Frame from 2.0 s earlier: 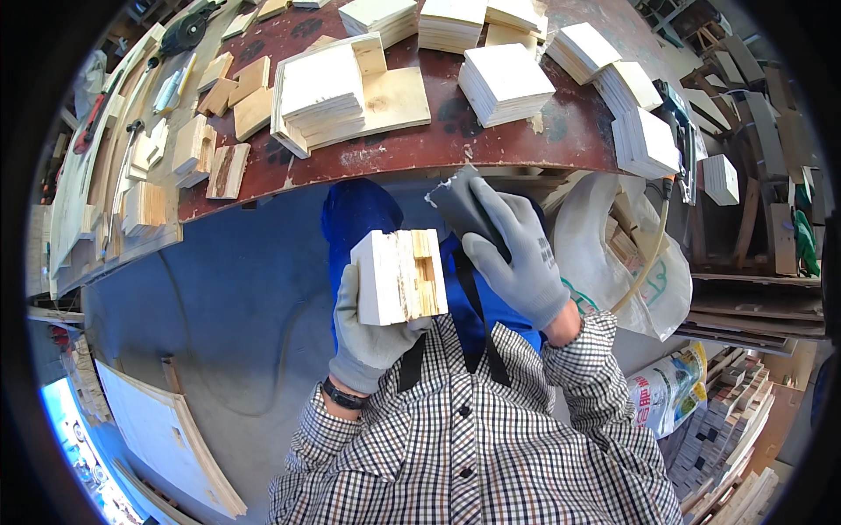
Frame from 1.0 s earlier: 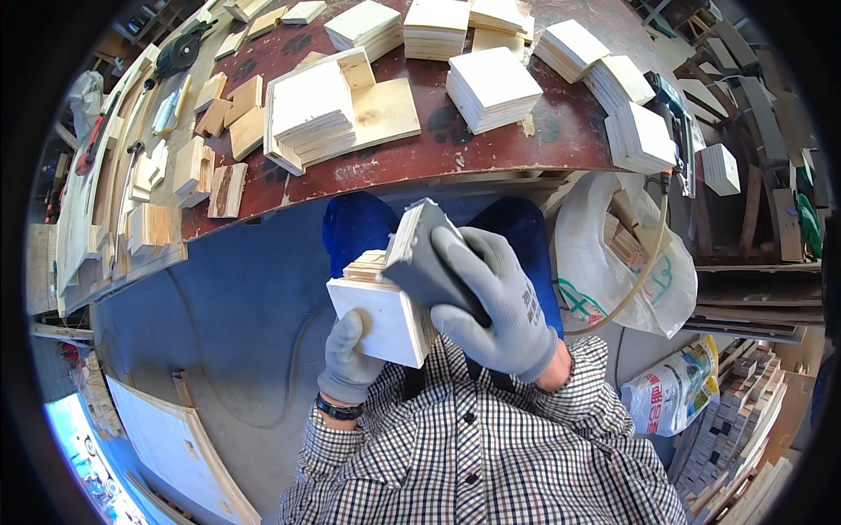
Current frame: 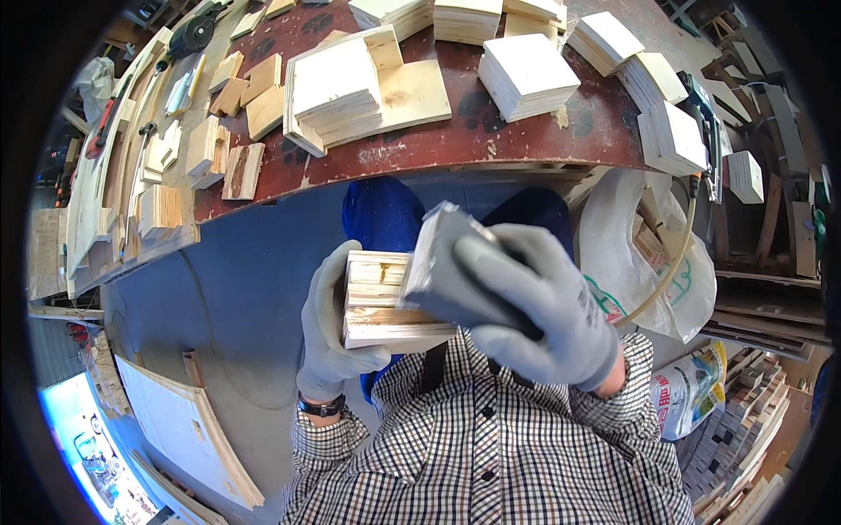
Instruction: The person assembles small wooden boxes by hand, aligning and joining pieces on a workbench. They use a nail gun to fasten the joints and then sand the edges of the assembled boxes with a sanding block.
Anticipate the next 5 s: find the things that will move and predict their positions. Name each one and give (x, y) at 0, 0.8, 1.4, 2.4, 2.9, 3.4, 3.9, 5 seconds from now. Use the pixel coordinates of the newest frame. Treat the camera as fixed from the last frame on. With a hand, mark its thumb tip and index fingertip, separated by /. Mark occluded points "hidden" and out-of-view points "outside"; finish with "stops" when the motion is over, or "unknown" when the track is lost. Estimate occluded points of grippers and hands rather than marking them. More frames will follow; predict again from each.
small layered plywood box: (392, 302) (391, 303) (408, 308) (394, 282) (394, 274) (390, 295) (380, 285) (435, 261)
dark gray sanding block: (460, 274) (451, 284) (475, 247) (473, 251) (500, 240) (465, 258) (436, 233) (493, 249)
left hand: (393, 359)/(350, 247) (430, 365)/(385, 249) (433, 355)/(380, 261) (429, 327)/(340, 247) (424, 319)/(333, 241) (368, 323)/(358, 251) (323, 293)/(373, 244) (389, 260)/(440, 238)
right hand: (483, 330)/(473, 238) (468, 334)/(458, 253) (479, 293)/(490, 210) (475, 296)/(485, 224) (493, 284)/(508, 216) (488, 316)/(493, 217) (439, 293)/(460, 212) (501, 298)/(512, 227)

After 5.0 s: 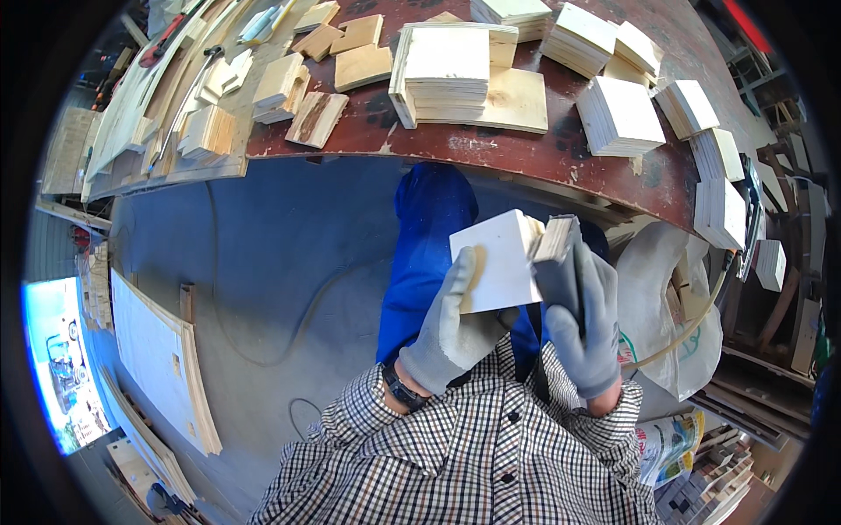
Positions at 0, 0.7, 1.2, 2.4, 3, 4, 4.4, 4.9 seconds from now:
small layered plywood box: (498, 261) (489, 258) (483, 264) (517, 288) (556, 307) (445, 260) (458, 256) (468, 291)
dark gray sanding block: (559, 265) (553, 267) (561, 258) (573, 247) (569, 242) (523, 311) (514, 314) (569, 239)
left hand: (458, 248)/(505, 241) (445, 245)/(498, 244) (430, 245)/(484, 241) (505, 307)/(480, 240) (533, 392)/(520, 252) (406, 258)/(438, 230) (419, 245)/(462, 226) (422, 261)/(469, 244)
right hand: (553, 311)/(581, 250) (551, 309)/(573, 249) (551, 291)/(572, 232) (563, 282)/(579, 241) (558, 307)/(556, 266) (521, 353)/(547, 282) (505, 367)/(520, 294) (558, 277)/(586, 218)

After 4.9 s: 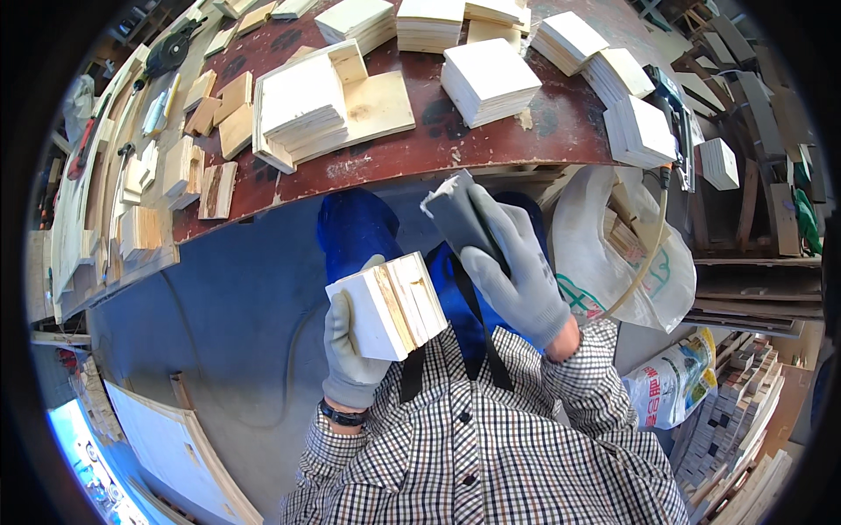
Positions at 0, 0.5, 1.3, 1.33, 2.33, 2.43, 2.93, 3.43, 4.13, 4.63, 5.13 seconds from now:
small layered plywood box: (389, 306) (391, 295) (392, 288) (394, 288) (392, 290) (389, 293) (381, 291) (370, 285) (362, 273) (381, 297) (378, 302)
dark gray sanding block: (464, 223) (483, 235) (457, 236) (449, 239) (435, 234) (439, 240) (392, 293) (432, 259) (405, 277) (428, 257) (435, 251)
left hand: (335, 293)/(377, 260) (347, 304)/(372, 256) (429, 316)/(355, 265) (428, 315)/(357, 266) (412, 317)/(365, 274) (409, 319)/(364, 281) (415, 319)/(350, 267) (413, 317)/(335, 257) (399, 308)/(347, 255) (386, 331)/(351, 258) (372, 332)/(355, 262)
right hand: (464, 265)/(476, 195) (482, 291)/(495, 214) (451, 277)/(465, 213) (451, 283)/(465, 215) (441, 263)/(455, 207) (445, 279)/(454, 211) (403, 353)/(392, 281) (437, 303)/(442, 236) (418, 329)/(407, 265) (446, 306)/(441, 220) (445, 313)/(449, 222)

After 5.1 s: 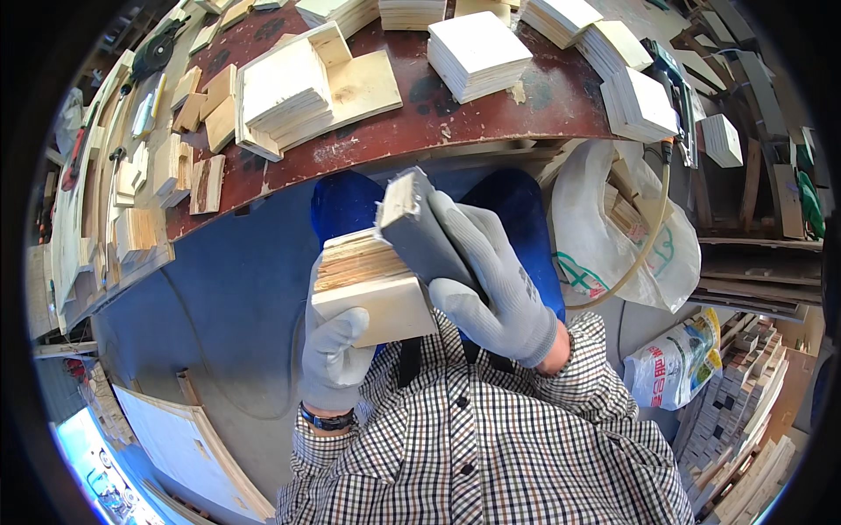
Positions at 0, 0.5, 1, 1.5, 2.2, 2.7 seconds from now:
small layered plywood box: (371, 287) (368, 290) (363, 288) (348, 263) (332, 258) (348, 254)
dark gray sanding block: (424, 234) (401, 212) (395, 222) (443, 222) (433, 208) (455, 199)
left hand: (364, 319)/(348, 248) (336, 305)/(359, 256) (321, 289)/(355, 252) (277, 291)/(327, 240) (270, 286)/(325, 230) (291, 276)/(338, 236)
right hand: (437, 297)/(438, 202) (415, 280)/(422, 181) (413, 283)/(423, 184) (448, 285)/(463, 192) (433, 256)/(442, 181) (458, 231)/(477, 160)

